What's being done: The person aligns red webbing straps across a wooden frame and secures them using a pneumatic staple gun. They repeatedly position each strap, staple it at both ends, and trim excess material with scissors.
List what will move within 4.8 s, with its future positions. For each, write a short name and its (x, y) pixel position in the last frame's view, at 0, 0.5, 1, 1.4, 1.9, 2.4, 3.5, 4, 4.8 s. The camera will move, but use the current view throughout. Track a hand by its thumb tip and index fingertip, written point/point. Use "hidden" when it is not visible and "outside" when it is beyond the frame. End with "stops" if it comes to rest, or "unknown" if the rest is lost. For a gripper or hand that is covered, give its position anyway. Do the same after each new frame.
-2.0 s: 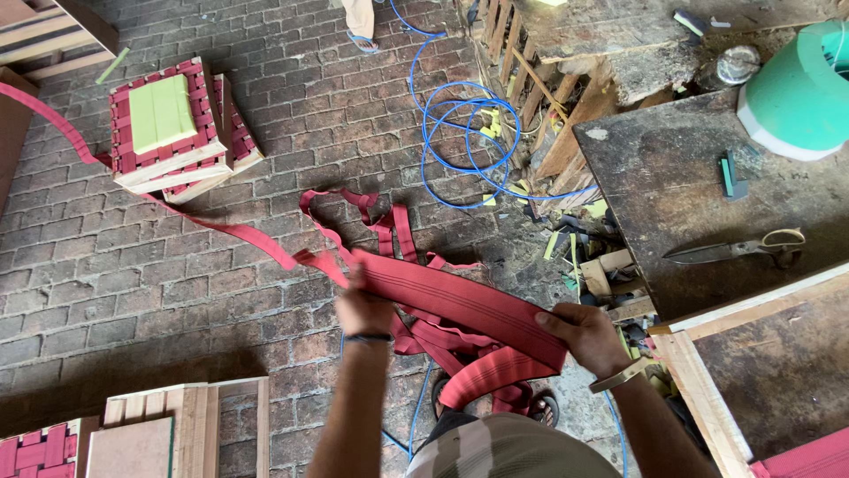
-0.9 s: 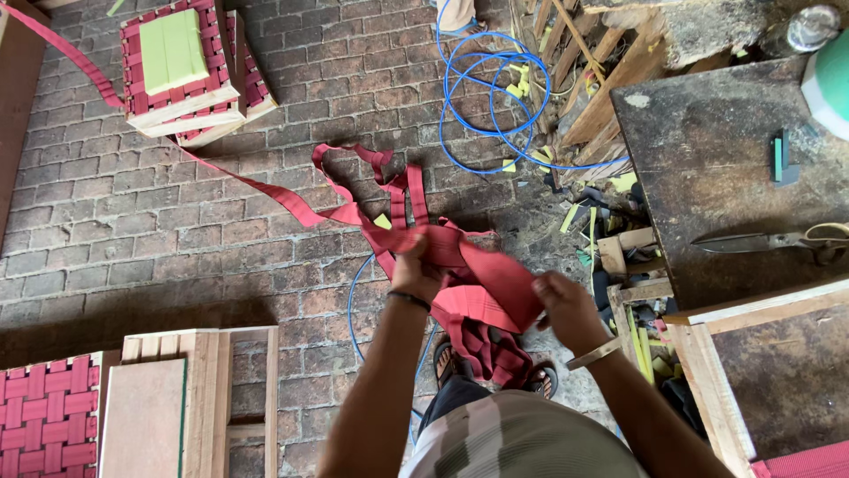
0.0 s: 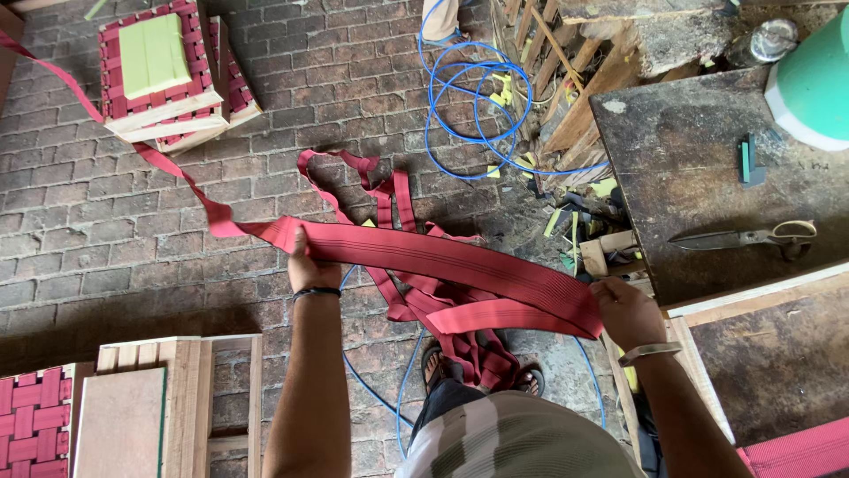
long red webbing strap: (451, 266) (446, 284) (441, 259) (417, 268) (387, 273) (412, 285) (441, 318) (402, 350) (370, 347)
left hand: (300, 226)/(315, 220) (432, 267)/(434, 258) (408, 233)/(413, 232) (461, 278)/(458, 273) (300, 199)/(312, 202) (384, 264)/(386, 267) (283, 477)/(276, 460) (360, 378)/(393, 362) (226, 339)/(236, 325)
right hand: (592, 286)/(598, 277) (470, 295)/(477, 305) (496, 282)/(503, 245) (432, 254)/(432, 263) (435, 292)/(439, 283) (449, 263)/(454, 247) (440, 463)/(439, 440) (417, 381)/(400, 338) (449, 347)/(454, 335)

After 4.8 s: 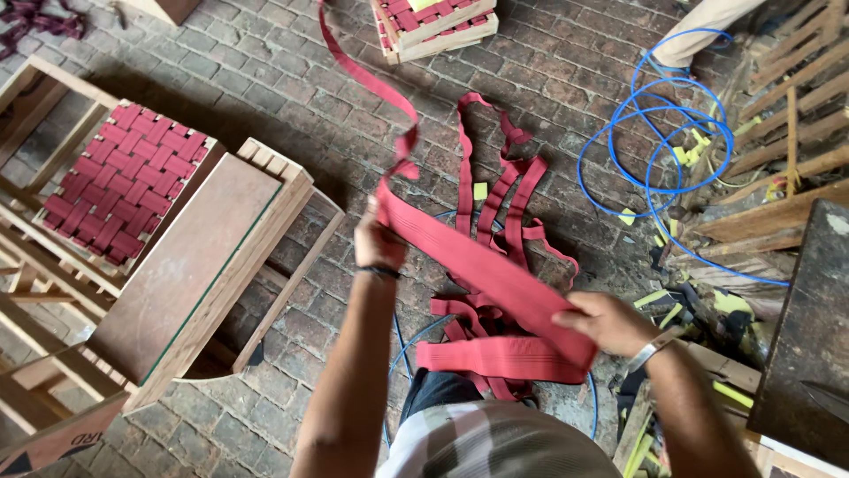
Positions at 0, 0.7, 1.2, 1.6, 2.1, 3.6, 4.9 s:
long red webbing strap: (484, 272) (522, 238) (510, 232) (516, 236) (515, 254) (507, 225) (514, 224)
left hand: (381, 199)/(391, 194) (409, 177)/(421, 188) (408, 162)/(423, 157) (489, 192)/(496, 191) (435, 209)/(431, 205) (375, 163)/(389, 161) (419, 151)/(433, 151)
right hand: (556, 315)/(564, 310) (608, 269)/(622, 257) (595, 273)/(604, 262) (532, 254)/(549, 253) (573, 260)/(560, 249) (615, 272)/(624, 276) (592, 252)/(614, 236)

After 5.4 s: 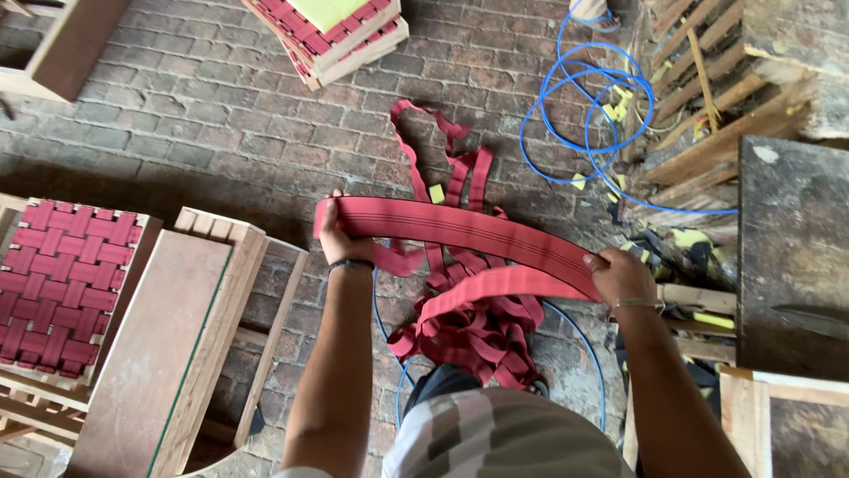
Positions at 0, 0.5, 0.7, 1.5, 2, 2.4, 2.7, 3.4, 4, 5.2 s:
long red webbing strap: (471, 232) (475, 250) (482, 253) (596, 301) (595, 304) (586, 301) (596, 302) (626, 297) (610, 268) outside
left hand: (331, 194)/(338, 185) (395, 210)/(395, 209) (389, 199)/(396, 197) (584, 263)/(597, 262) (578, 201)/(572, 198) (558, 208)/(554, 204) (580, 232)/(573, 225) (610, 252)/(615, 252) (585, 143)/(588, 142) outside
right hand: (583, 259)/(595, 256) (538, 274)/(547, 276) (558, 293)/(576, 260) (592, 319)/(592, 327) (616, 392)/(605, 392) (621, 384)/(611, 384) (631, 370)/(645, 342) (627, 314)/(627, 336) (620, 378)/(620, 380) outside

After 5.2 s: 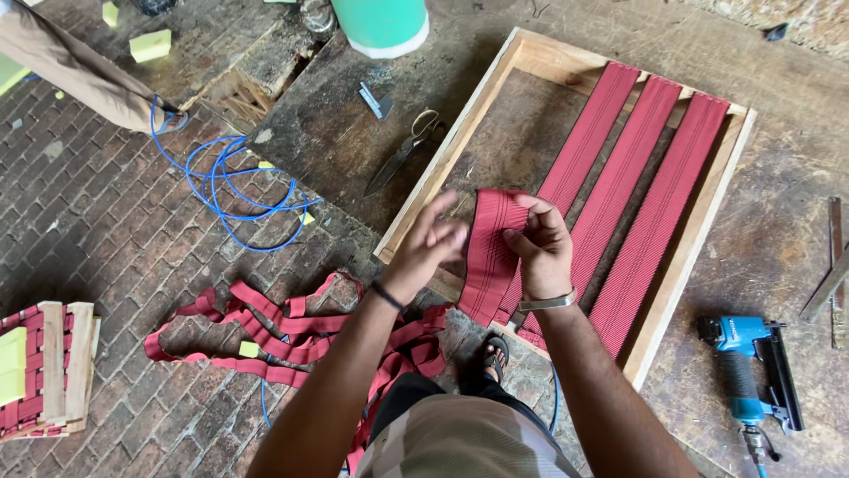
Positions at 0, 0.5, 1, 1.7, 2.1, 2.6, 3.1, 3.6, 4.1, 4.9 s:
long red webbing strap: (491, 259) (489, 239) (494, 204) (533, 167) (538, 159) (545, 150) (549, 160) (546, 168) (546, 168) (514, 235)
blue pneumatic staple gun: (749, 365) (749, 365) (749, 365) (763, 371) (709, 178) (628, 54) (621, 60) (615, 56) (652, 123) (642, 217)
left hand: (463, 236)/(457, 199) (497, 181)/(506, 156) (543, 122)/(544, 115) (590, 56)/(589, 53) (600, 56)/(595, 53) (600, 61)/(597, 54) (587, 68)/(592, 50) (578, 52)/(589, 34) (580, 65)/(586, 45) (531, 234)/(544, 248)
right hand: (510, 235)/(520, 202) (513, 191)/(522, 165) (552, 135)/(566, 122) (724, 371)/(781, 384) (683, 179)/(693, 191) (614, 55)/(616, 61) (608, 60)/(610, 65) (597, 56)/(600, 64) (630, 115)/(658, 115) (472, 344)/(531, 290)

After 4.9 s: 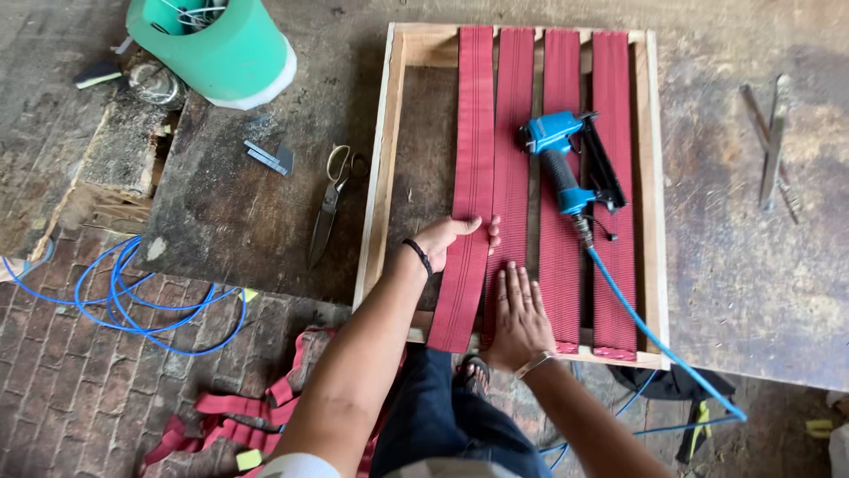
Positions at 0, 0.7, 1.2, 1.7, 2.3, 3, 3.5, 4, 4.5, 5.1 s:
long red webbing strap: (468, 226) (460, 259) (461, 276) (462, 255) (466, 236) (475, 255) (488, 251) (492, 255) (484, 252) (462, 125)
blue pneumatic staple gun: (570, 159) (570, 159) (570, 159) (570, 159) (571, 161) (498, 394) (479, 387) (484, 396) (517, 414) (558, 346)
left hand: (483, 217)/(499, 225) (468, 314)/(474, 339) (463, 355)/(471, 377) (464, 338)/(463, 353) (461, 351)/(461, 361) (469, 349)/(463, 361) (474, 349)/(471, 356) (479, 357)/(477, 362) (474, 352)/(471, 347) (486, 380)/(478, 343)
right hand: (473, 345)/(505, 269) (476, 338)/(495, 270) (475, 353)/(493, 272) (477, 351)/(503, 273) (550, 208)/(580, 162) (481, 408)/(492, 415) (458, 400)/(470, 404) (465, 407)/(478, 418) (495, 425)/(505, 436) (544, 373)/(535, 343)

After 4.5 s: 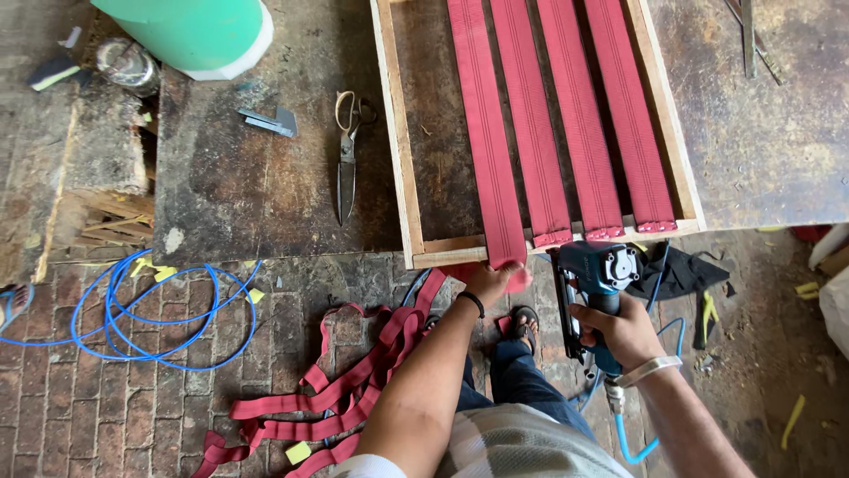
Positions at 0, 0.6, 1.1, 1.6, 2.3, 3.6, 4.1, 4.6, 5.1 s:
long red webbing strap: (495, 179) (457, 38) (457, 38) (457, 38) (457, 38) (457, 38) (488, 148) (518, 142) (512, 164)
blue pneumatic staple gun: (594, 292) (641, 204) (520, 129) (399, 83) (430, 89) (616, 110) (634, 149) (649, 161) (649, 161)
strip of metal staples: (268, 126) (268, 126) (268, 126) (231, 114) (311, 74) hidden hidden hidden hidden
left hand: (517, 267)/(512, 265) (559, 265)/(539, 237) (493, 181)/(459, 136) (266, 143)/(268, 121) (315, 75)/(317, 71) (542, 122)/(576, 135) (486, 144)/(462, 143) (532, 113)/(540, 111) (516, 120)/(528, 136)
right hand: (574, 311)/(585, 319) (627, 230)/(606, 209) (513, 155)/(481, 141) (407, 112)/(385, 98) (440, 115)/(416, 97) (624, 140)/(583, 114) (614, 183)/(619, 137) (556, 243)/(563, 172) (562, 243)/(567, 169)

